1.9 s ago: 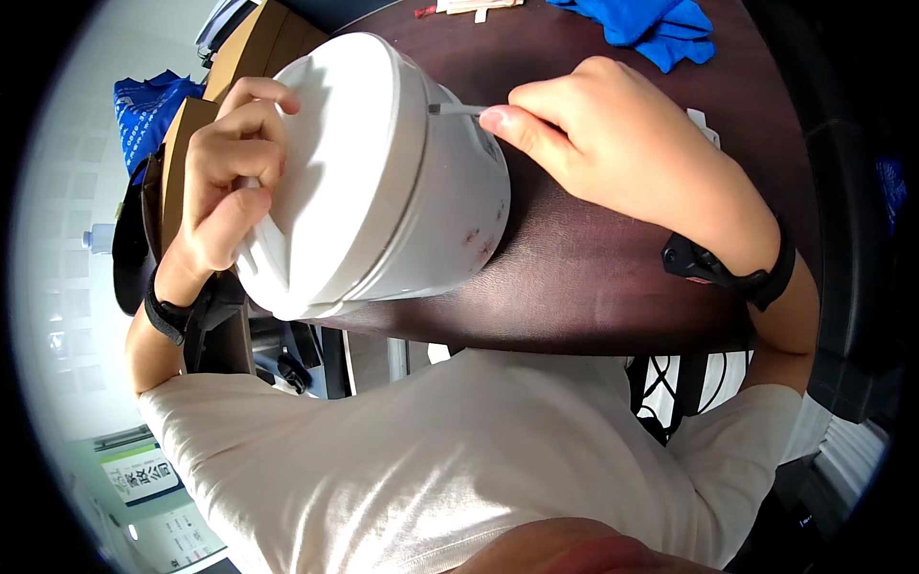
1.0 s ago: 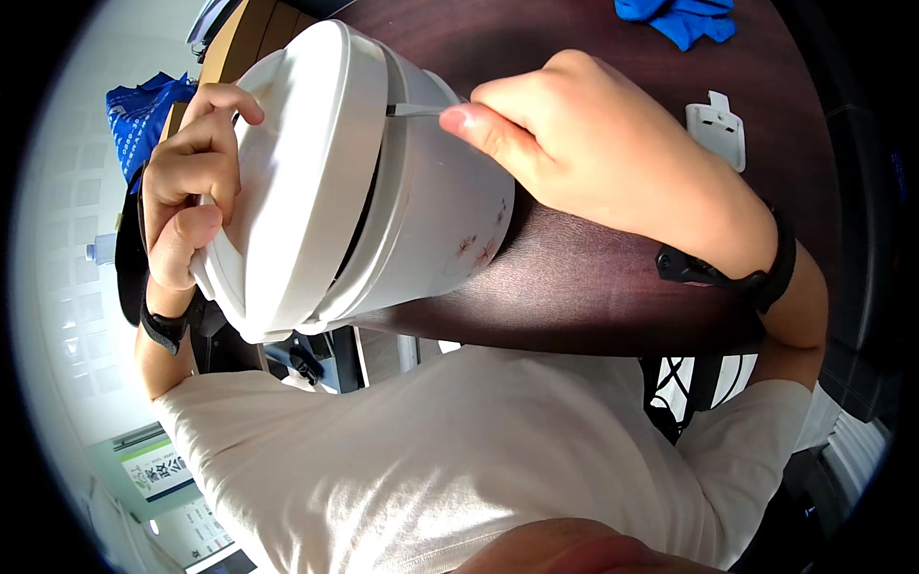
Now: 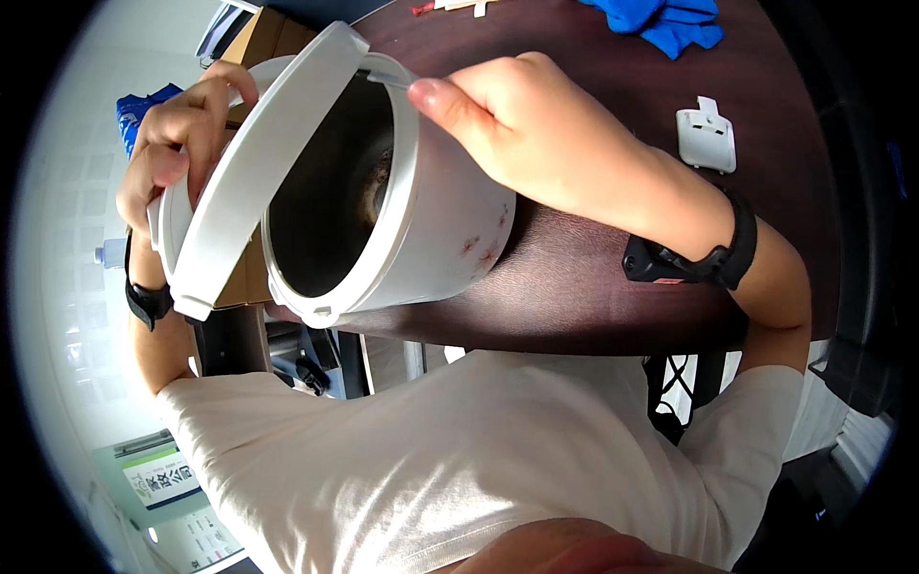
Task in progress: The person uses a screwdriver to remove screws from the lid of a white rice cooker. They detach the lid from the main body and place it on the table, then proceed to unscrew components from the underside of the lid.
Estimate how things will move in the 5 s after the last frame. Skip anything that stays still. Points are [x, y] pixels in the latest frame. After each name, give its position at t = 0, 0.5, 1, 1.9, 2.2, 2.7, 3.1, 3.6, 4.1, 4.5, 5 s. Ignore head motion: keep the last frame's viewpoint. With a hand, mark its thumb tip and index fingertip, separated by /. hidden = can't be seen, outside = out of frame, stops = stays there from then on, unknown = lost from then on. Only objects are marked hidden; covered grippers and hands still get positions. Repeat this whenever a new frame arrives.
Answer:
white rice cooker: [373, 189] [358, 184] [362, 187] [346, 187] [343, 186] [349, 213] [442, 123] [445, 126] [459, 61] [463, 66] [438, 81]
flathead screwdriver with grey and white handle: [402, 83] [383, 58] [390, 55] [392, 48] [392, 45] [571, 51] [559, 120] [563, 188] [558, 103] [566, 123] [532, 131]
left hand: [222, 248]/[201, 197] [204, 239]/[190, 176] [212, 214]/[187, 171] [221, 219]/[181, 185] [230, 228]/[188, 181] [224, 35]/[243, 33] unknown
right hand: [413, 95]/[488, 128] [385, 67]/[449, 114] [398, 61]/[455, 117] [399, 57]/[447, 110] [400, 49]/[462, 87] [547, 47]/[613, 118] [569, 164]/[595, 201] [563, 226]/[606, 242] [561, 120]/[600, 144] [565, 139]/[604, 169] [530, 156]/[583, 175]

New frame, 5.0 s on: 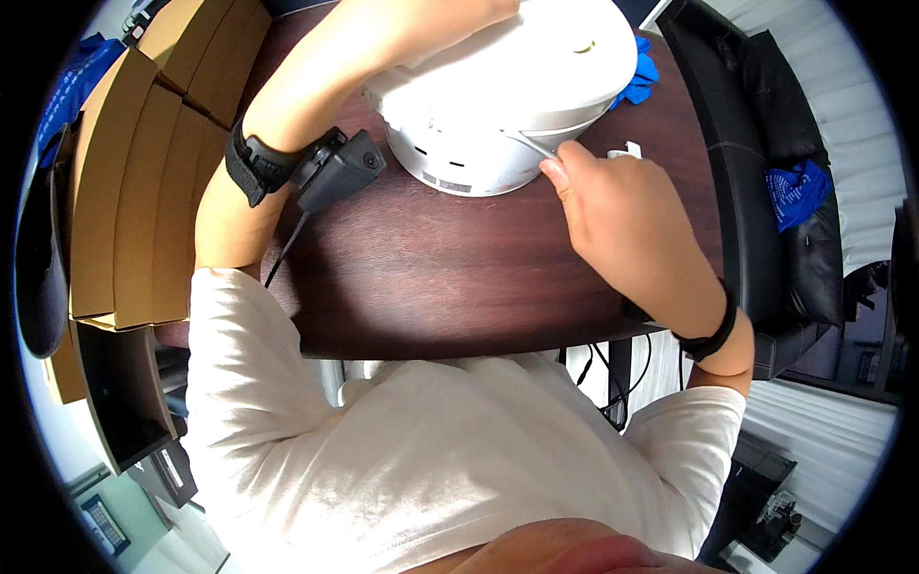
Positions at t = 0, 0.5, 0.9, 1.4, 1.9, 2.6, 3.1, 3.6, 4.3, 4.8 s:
white rice cooker: [500, 92] [486, 91] [481, 83] [482, 86] [493, 91] [505, 106] [481, 95] [451, 93] [484, 104] [482, 108]
flathead screwdriver with grey and white handle: [546, 152] [544, 142] [543, 144] [527, 134] [535, 143] [529, 144] [539, 140] [574, 157] [564, 183] [540, 188]
left hand: outside outside outside outside outside outside outside [439, 37]/outside [506, 42]/[421, 46] [464, 136]/[468, 19]
right hand: [544, 171]/[578, 191] [544, 162]/[584, 174] [533, 166]/[581, 179] [525, 156]/[577, 184] [532, 160]/[579, 197] [526, 164]/[573, 189] [531, 159]/[583, 181] [575, 173]/[603, 195] [567, 202]/[575, 224] [540, 209]/[549, 222]

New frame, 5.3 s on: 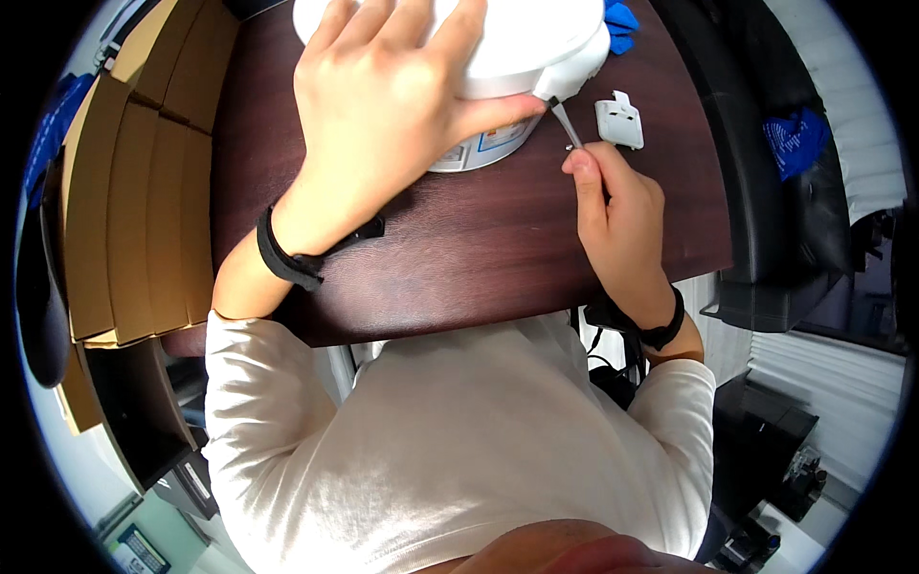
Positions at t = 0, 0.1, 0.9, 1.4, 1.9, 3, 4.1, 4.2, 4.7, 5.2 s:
white rice cooker: [481, 60] [491, 62] [448, 65] [460, 57] [447, 57] [449, 55] [436, 51] [436, 49] [451, 52] [435, 52]
flathead screwdriver with grey and white handle: [574, 138] [581, 137] [589, 125] [586, 106] [572, 81] [578, 61] [549, 75] [555, 73] [569, 90] [551, 83]
left hand: [525, 99]/outside [532, 112]/[496, 6] [501, 28]/outside [514, 5]/outside outside outside outside outside outside outside
right hand: [571, 156]/[578, 169] [583, 154]/[585, 168] [589, 138]/[594, 155] [584, 121]/[584, 133] [574, 95]/[569, 106] [584, 78]/[578, 90] [561, 96]/[552, 116] [567, 92]/[556, 110] [579, 109]/[569, 116] [558, 104]/[557, 113]

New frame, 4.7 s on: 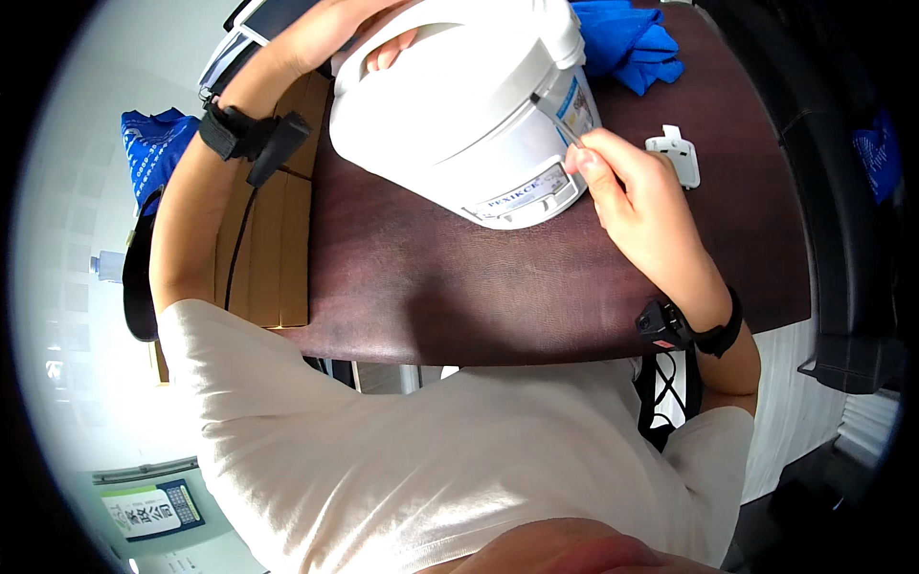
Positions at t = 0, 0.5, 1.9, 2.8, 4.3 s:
white rice cooker: [471, 115] [459, 116] [428, 138] [411, 157] [405, 167]
flathead screwdriver with grey and white handle: [570, 136] [545, 133] [459, 68] [402, 72] [398, 95]
left hand: outside/[391, 47] outside/[378, 41] [357, 30]/[363, 69] [320, 68]/[348, 96] [335, 96]/[341, 117]
right hand: [578, 155]/[578, 162] [551, 154]/[559, 162] [467, 83]/[506, 105] [440, 106]/[464, 98] [421, 110]/[476, 118]

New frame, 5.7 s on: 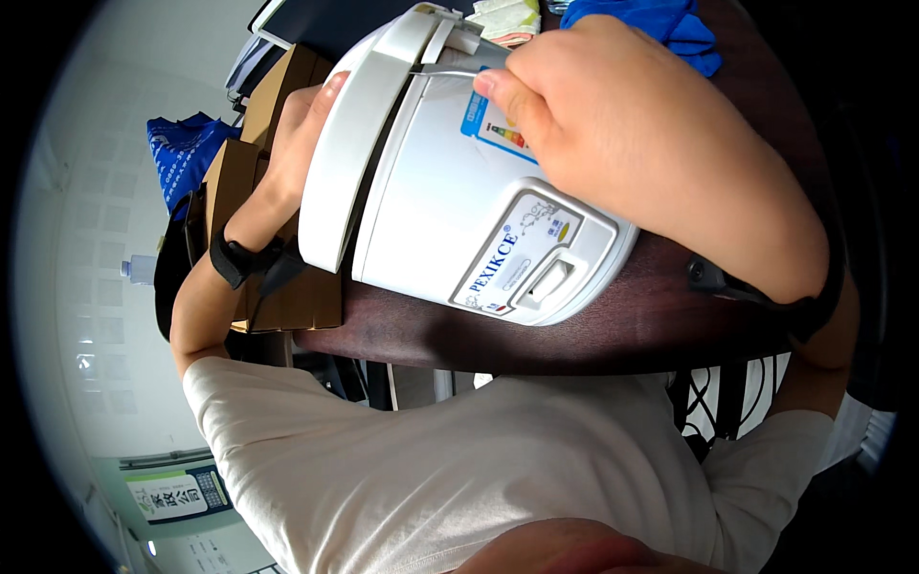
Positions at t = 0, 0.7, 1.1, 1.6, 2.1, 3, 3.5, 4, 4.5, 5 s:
white rice cooker: [452, 175] [440, 187] [445, 186] [451, 192] [454, 192] [453, 195] [454, 195] [455, 196] [459, 194] [475, 195]
flathead screwdriver with grey and white handle: [465, 75] [447, 95] [458, 101] [476, 109] [482, 113] [486, 126] [489, 128] [491, 129] [496, 114] [524, 111]
left hand: [330, 74]/[362, 123] [345, 85]/[372, 121] [339, 83]/[374, 126] [343, 88]/[377, 130] [347, 90]/[380, 131] [347, 100]/[377, 132] [352, 99]/[378, 133] [362, 108]/[386, 125] [372, 94]/[389, 119] [385, 79]/[404, 109]
right hand: [500, 109]/[534, 100] [464, 126]/[537, 126] [476, 135]/[548, 139] [501, 126]/[560, 161] [502, 136]/[557, 161] [506, 148]/[562, 169] [510, 154]/[563, 170] [516, 166]/[562, 177] [513, 142]/[563, 154] [539, 128]/[596, 160]

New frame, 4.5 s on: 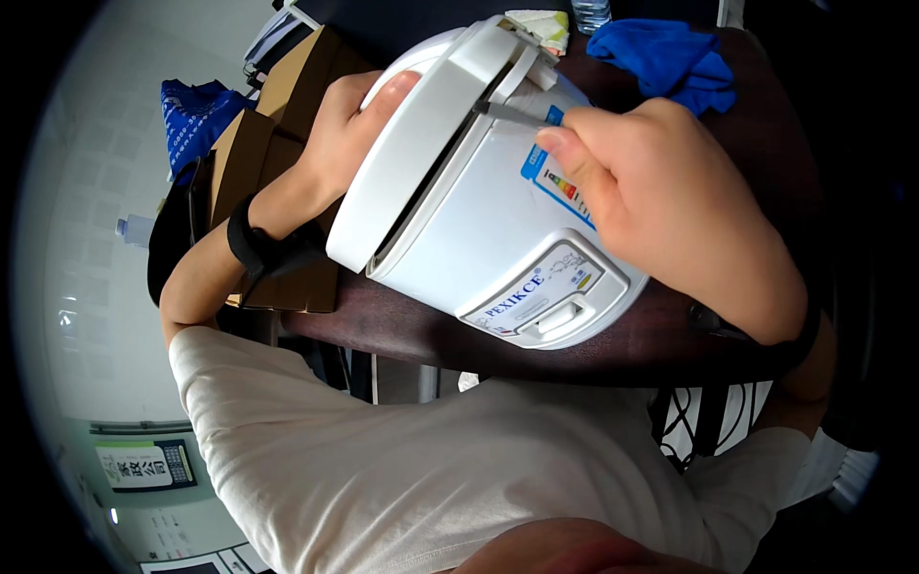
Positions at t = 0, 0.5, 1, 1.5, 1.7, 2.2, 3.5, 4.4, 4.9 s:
white rice cooker: [480, 192] [494, 196] [482, 167] [449, 115] [501, 92] [559, 112] [415, 110] [411, 132] [384, 139]
flathead screwdriver with grey and white handle: [534, 122] [559, 123] [688, 162] [697, 215] [716, 235] [726, 269] [493, 144] [436, 159] [431, 157]
left hand: [416, 84]/[419, 112] [431, 71]/[435, 104] [393, 39]/[378, 76] outside/[322, 41] outside/[392, 8] [516, 42]/[504, 13] [358, 162]/[365, 162] [353, 184]/[369, 170] [334, 192]/[317, 169]
right hand: [547, 150]/[588, 167] [573, 140]/[616, 177] [673, 101]/[649, 116] [697, 188]/[687, 158] [710, 208]/[703, 181] [725, 248]/[723, 218] [521, 177]/[493, 135] [449, 173]/[446, 143] [446, 171]/[441, 142]

